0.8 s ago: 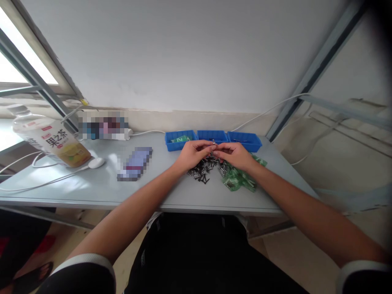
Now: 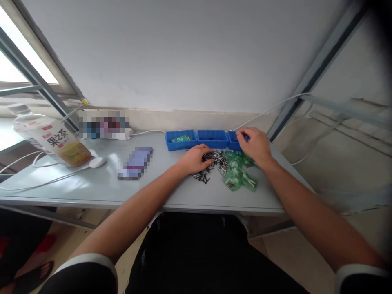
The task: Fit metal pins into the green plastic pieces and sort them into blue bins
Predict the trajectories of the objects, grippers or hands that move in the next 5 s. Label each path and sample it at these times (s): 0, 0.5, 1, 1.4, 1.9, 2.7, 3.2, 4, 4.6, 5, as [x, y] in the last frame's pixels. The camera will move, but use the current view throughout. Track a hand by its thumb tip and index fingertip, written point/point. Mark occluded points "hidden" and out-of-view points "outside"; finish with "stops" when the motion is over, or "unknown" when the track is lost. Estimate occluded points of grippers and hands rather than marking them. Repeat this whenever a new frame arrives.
left hand: [214, 161]/[215, 153] [212, 158]/[215, 152] [209, 159]/[213, 158] [206, 158]/[212, 158] [210, 156]/[213, 153] [211, 148]/[214, 146] [209, 153]/[213, 153] [216, 149]/[214, 145] [213, 149]/[217, 146] [210, 150]/[210, 149]
right hand: [238, 133]/[236, 136] [235, 138]/[236, 130] [215, 163]/[210, 155] [217, 158]/[214, 158] [219, 151]/[216, 151] [217, 155]/[213, 153] [220, 150]/[215, 148] [217, 155]/[214, 142] [219, 150]/[218, 149] [218, 151]/[216, 150]

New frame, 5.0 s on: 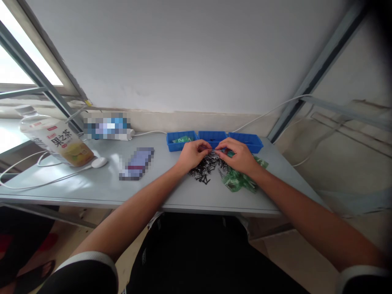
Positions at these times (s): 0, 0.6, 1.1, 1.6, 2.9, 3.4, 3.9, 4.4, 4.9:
small metal pin piece: [213, 150] [215, 153] [220, 149] [218, 148] [213, 152] [212, 149] [213, 148] [216, 150] [223, 143]
left hand: [210, 151]/[211, 150] [214, 154]/[213, 150] [216, 153]/[217, 144] [215, 152]/[219, 143] [213, 153]/[212, 148] [211, 149]/[212, 144] [213, 147]/[212, 147] [218, 152]/[215, 151] [214, 161]/[214, 155]
right hand: [219, 152]/[216, 151] [219, 156]/[216, 151] [225, 151]/[219, 140] [222, 150]/[219, 149] [218, 155]/[216, 156] [218, 154]/[218, 152] [216, 154]/[216, 151] [217, 154]/[214, 155] [226, 137]/[222, 142]

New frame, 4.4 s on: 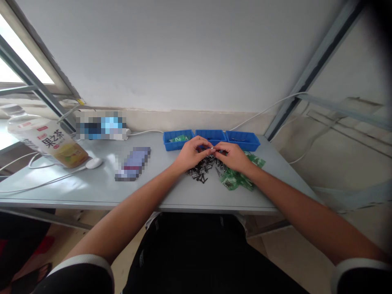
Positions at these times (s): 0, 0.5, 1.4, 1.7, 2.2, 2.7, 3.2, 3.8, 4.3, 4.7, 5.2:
small metal pin piece: [213, 149] [220, 141] hidden hidden hidden hidden hidden hidden hidden hidden hidden
left hand: [214, 150]/[212, 149] [211, 160]/[211, 154] [205, 156]/[207, 156] [204, 156]/[208, 156] [205, 155]/[210, 151] [206, 153]/[214, 146] [208, 151]/[213, 149] [205, 153]/[209, 153] [209, 149]/[210, 140] [210, 150]/[214, 145] [207, 146]/[210, 142]
right hand: [214, 152]/[211, 154] [222, 135]/[219, 141] [220, 142]/[220, 145] [214, 158]/[210, 155] [215, 152]/[211, 147] [215, 149]/[213, 149] [215, 152]/[211, 152] [215, 150]/[212, 150] [215, 153]/[210, 140] [216, 149]/[215, 147] [215, 151]/[210, 148]

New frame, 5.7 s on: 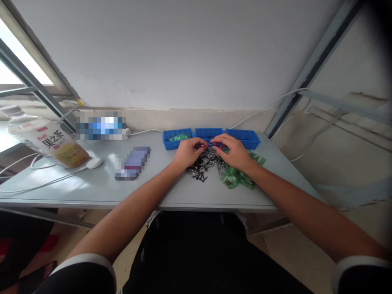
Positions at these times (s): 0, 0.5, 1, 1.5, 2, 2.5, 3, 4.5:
small metal pin piece: [209, 146] [209, 148] [212, 147] [211, 147] [226, 133] hidden hidden hidden
left hand: [203, 148]/[207, 147] [209, 148]/[206, 140] [211, 148]/[212, 145] [211, 149]/[210, 148] [210, 158]/[209, 152] [206, 155]/[208, 156] [206, 147]/[210, 146] [208, 148]/[208, 136]
right hand: [215, 148]/[210, 144] [212, 153]/[212, 152] [213, 148]/[212, 149] [211, 152]/[211, 150] [226, 133]/[225, 135] [227, 131]/[226, 138] [213, 145]/[215, 147] [211, 151]/[211, 146]

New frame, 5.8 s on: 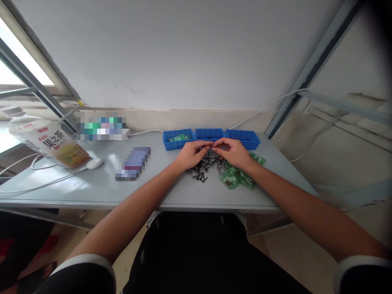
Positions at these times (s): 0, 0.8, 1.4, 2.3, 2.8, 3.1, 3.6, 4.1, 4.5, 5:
small metal pin piece: [211, 147] [209, 147] [212, 149] [213, 148] [213, 145] [217, 137] hidden hidden hidden hidden
left hand: [209, 148]/[215, 144] [208, 150]/[206, 148] [210, 151]/[210, 144] [213, 152]/[211, 148] [213, 153]/[211, 146] [212, 160]/[214, 154] [206, 157]/[209, 155] [205, 154]/[209, 152] [206, 153]/[210, 151] [208, 150]/[212, 142]
right hand: [211, 149]/[214, 148] [214, 146]/[212, 144] [212, 153]/[215, 149] [212, 153]/[213, 151] [213, 146]/[214, 146] [215, 135]/[215, 142] [213, 160]/[209, 155] [216, 153]/[213, 152] [216, 149]/[215, 147] [217, 147]/[214, 141]

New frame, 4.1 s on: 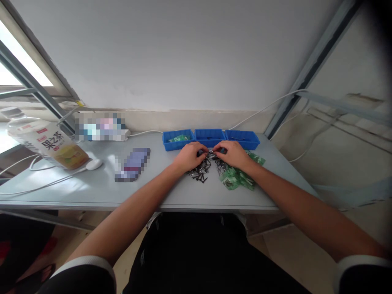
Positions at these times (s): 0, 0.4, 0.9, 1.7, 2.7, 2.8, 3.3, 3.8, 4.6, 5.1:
left hand: [205, 155]/[209, 153] [206, 153]/[210, 151] [208, 151]/[212, 143] [206, 147]/[207, 145] [210, 151]/[207, 140] [211, 152]/[208, 138] [209, 147]/[208, 137] [205, 146]/[211, 139] [208, 149]/[208, 140] [209, 149]/[211, 142]
right hand: [216, 153]/[213, 153] [216, 149]/[215, 147] [217, 147]/[214, 141] [215, 149]/[212, 147] [214, 155]/[206, 142] [214, 156]/[204, 142] [215, 151]/[212, 147] [213, 152]/[208, 146] [215, 150]/[212, 148] [217, 148]/[213, 143]

